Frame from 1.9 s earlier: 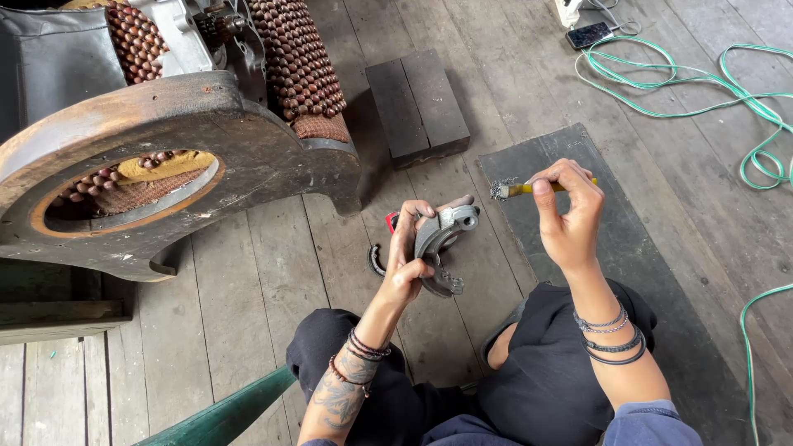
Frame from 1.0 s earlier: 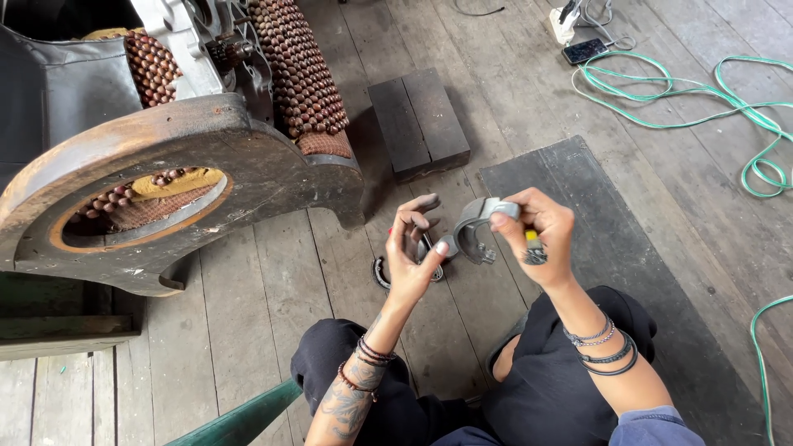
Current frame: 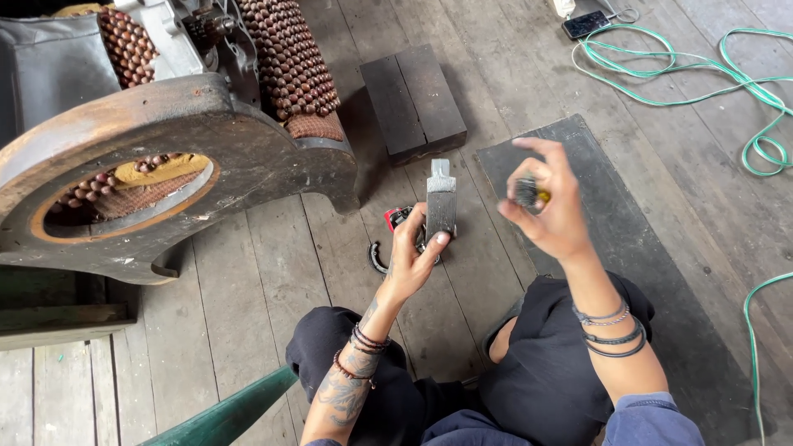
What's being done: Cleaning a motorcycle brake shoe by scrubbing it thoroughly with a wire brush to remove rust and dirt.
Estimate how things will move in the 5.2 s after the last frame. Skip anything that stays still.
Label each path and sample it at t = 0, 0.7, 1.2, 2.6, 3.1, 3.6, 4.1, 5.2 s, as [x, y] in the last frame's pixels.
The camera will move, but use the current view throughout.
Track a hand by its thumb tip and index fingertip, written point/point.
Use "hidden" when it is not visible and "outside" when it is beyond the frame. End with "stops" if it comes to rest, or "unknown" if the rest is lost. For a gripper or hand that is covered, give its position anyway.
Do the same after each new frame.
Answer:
curved grey metal brake shoe: [441, 208] [452, 224] [453, 226] [448, 262] [439, 238] [431, 257] [419, 249] [414, 242]
yellow-handled wire brush: [535, 196] [521, 198] [524, 194] [515, 216] [524, 195] [518, 204] [485, 221] [488, 215]
left hand: [451, 234]/[449, 219] [464, 236]/[449, 227] [465, 239]/[449, 230] [461, 277]/[436, 270] [437, 225]/[441, 219] [423, 214]/[444, 184] [427, 195]/[441, 190] [410, 199]/[430, 188]
right hand: [492, 203]/[516, 140] [467, 222]/[508, 203] [472, 217]/[513, 198] [493, 248]/[511, 222] [505, 194]/[521, 199] [465, 222]/[502, 208] [426, 243]/[468, 226] [433, 238]/[460, 225]

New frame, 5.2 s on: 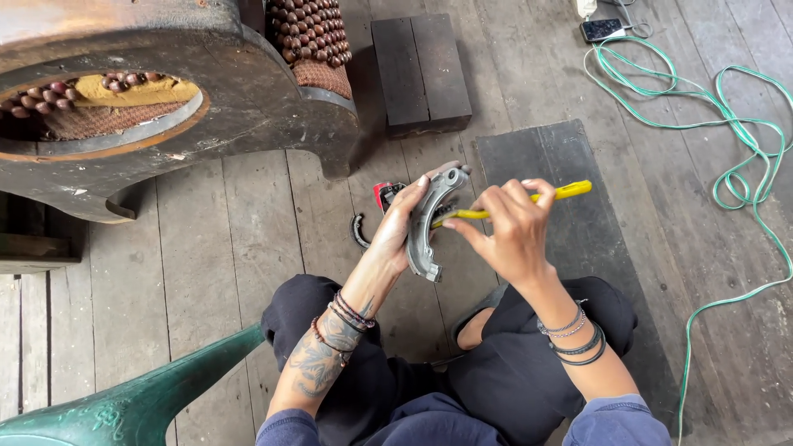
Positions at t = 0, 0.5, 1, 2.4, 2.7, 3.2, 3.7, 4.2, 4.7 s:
curved grey metal brake shoe: [420, 223] [421, 227] [426, 231] [447, 216] [447, 220] [452, 227] stops
yellow-handled wire brush: [506, 207] [524, 200] [494, 188] [526, 190] [534, 188] [542, 191] [554, 182] [516, 205] [515, 206]
left hand: [425, 176]/[445, 168] [424, 185]/[445, 173] [439, 202]/[449, 183] [471, 268]/[467, 169] [470, 277]/[465, 168] [473, 290]/[474, 174] [470, 292]/[470, 174] [469, 293]/[455, 160] [470, 293]/[462, 160]
right hand: [443, 221]/[475, 213] [459, 205]/[493, 200] [460, 221]/[482, 182] [472, 191]/[504, 194] [477, 187]/[509, 193] [483, 194]/[516, 201] [502, 176]/[529, 189] [463, 214]/[495, 215] [463, 220]/[497, 220]

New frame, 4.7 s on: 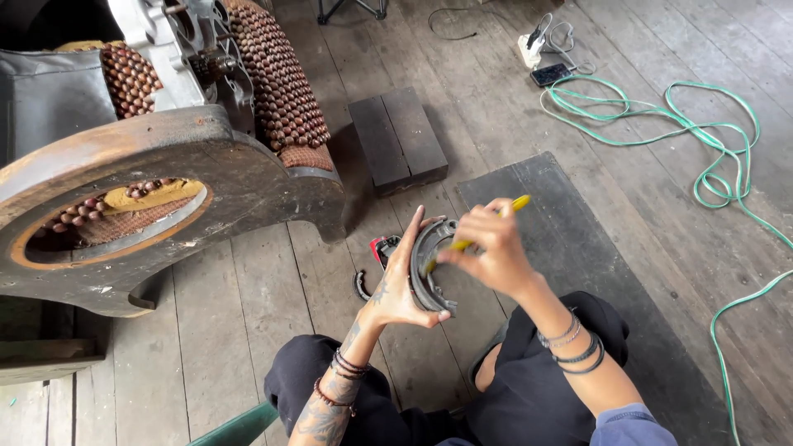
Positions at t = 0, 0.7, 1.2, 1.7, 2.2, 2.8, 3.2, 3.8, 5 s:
curved grey metal brake shoe: [419, 266] [420, 267] [413, 260] [416, 255] [424, 263] [415, 259] [424, 259] [411, 252] [397, 235]
yellow-handled wire brush: [472, 238] [469, 249] [490, 221] [493, 223] [497, 214] [475, 243] [476, 235] [474, 246] [460, 235]
left hand: [449, 322]/[420, 208] [446, 321]/[422, 208] [452, 309]/[408, 202] [460, 304]/[405, 203] [455, 307]/[429, 213] [452, 304]/[414, 207] [457, 305]/[420, 208] [451, 297]/[400, 202] [364, 265]/[386, 196]
right hand: [429, 257]/[461, 253] [435, 270]/[465, 261] [451, 229]/[477, 230] [462, 225]/[476, 226] [455, 222]/[479, 218] [446, 268]/[466, 255] [442, 249]/[463, 243] [444, 268]/[465, 257] [421, 238]/[443, 240]

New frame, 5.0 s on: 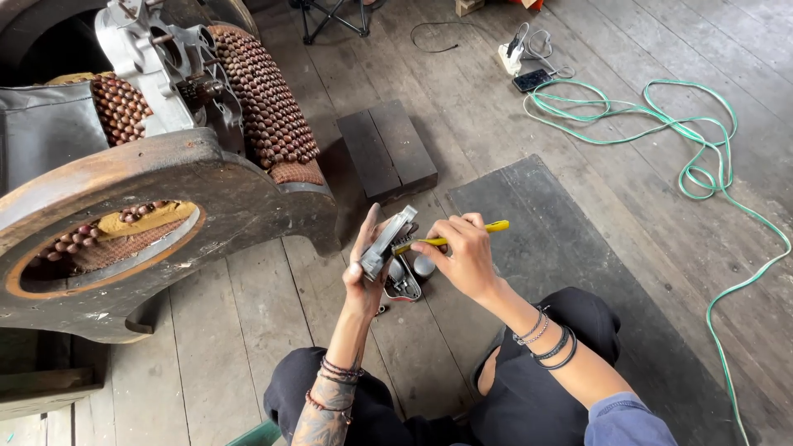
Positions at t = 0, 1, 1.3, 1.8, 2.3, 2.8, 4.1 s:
yellow-handled wire brush: [447, 238] [448, 248] [460, 227] [444, 249] [454, 240] [477, 222] [471, 221]
left hand: [355, 273]/[374, 205] [375, 284]/[386, 209] [363, 277]/[380, 205] [373, 278]/[384, 206] [361, 276]/[388, 205] [375, 280]/[403, 212] [344, 257]/[385, 204]
right hand: [410, 243]/[431, 244] [414, 265]/[433, 257] [421, 240]/[441, 235] [408, 264]/[429, 257] [418, 255]/[438, 248] [437, 233]/[457, 229] [436, 222]/[456, 225]

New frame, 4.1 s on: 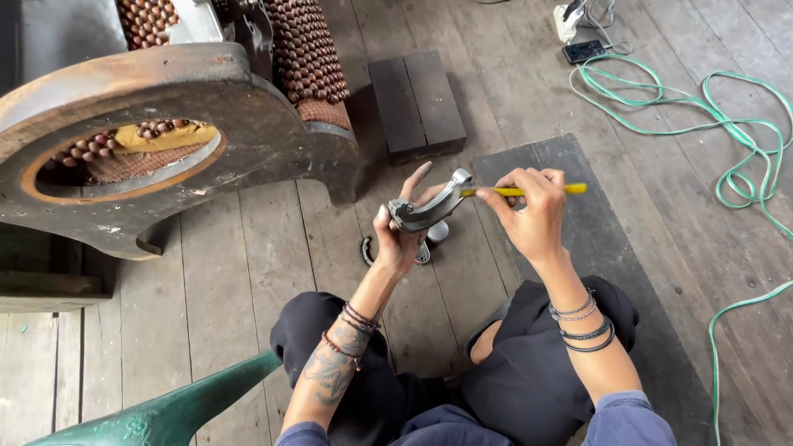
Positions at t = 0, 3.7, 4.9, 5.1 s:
curved grey metal brake shoe: [431, 211] [457, 197] [415, 211] [420, 216]
yellow-handled wire brush: [515, 191] [522, 184] [498, 170] [500, 172]
left hand: [379, 207]/[426, 159] [394, 431]/[429, 413] [420, 182]/[430, 162] [422, 186]/[432, 163]
right hand: [478, 187]/[498, 193] [490, 179]/[509, 196] [457, 180]/[477, 176] [464, 177]/[482, 177]

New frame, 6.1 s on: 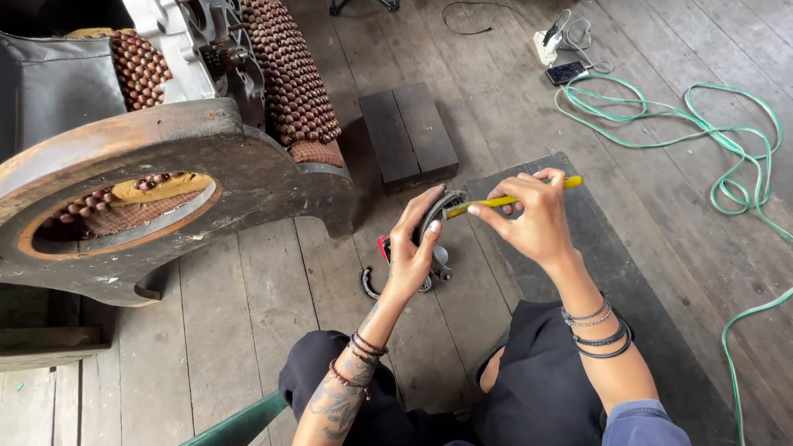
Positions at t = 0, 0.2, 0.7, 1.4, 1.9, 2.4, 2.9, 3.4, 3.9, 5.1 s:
yellow-handled wire brush: [508, 199] [515, 192] [516, 194] [514, 196] [516, 195] [507, 200] [500, 202] [492, 210] stops
left hand: [439, 221]/[442, 190] [434, 220]/[436, 191] [435, 223]/[433, 190] [440, 224]/[431, 189] [438, 225]/[431, 190] [435, 224]/[430, 190] [438, 228]/[430, 195] [429, 226]/[432, 196] stops
right hand: [472, 208]/[490, 206] [481, 200]/[500, 199] [476, 202]/[497, 204] [471, 202]/[489, 203] [471, 203]/[489, 204] [466, 206]/[486, 208] [463, 211]/[482, 211] [458, 214]/[477, 214] [455, 217]/[475, 217] [455, 221]/[474, 219]

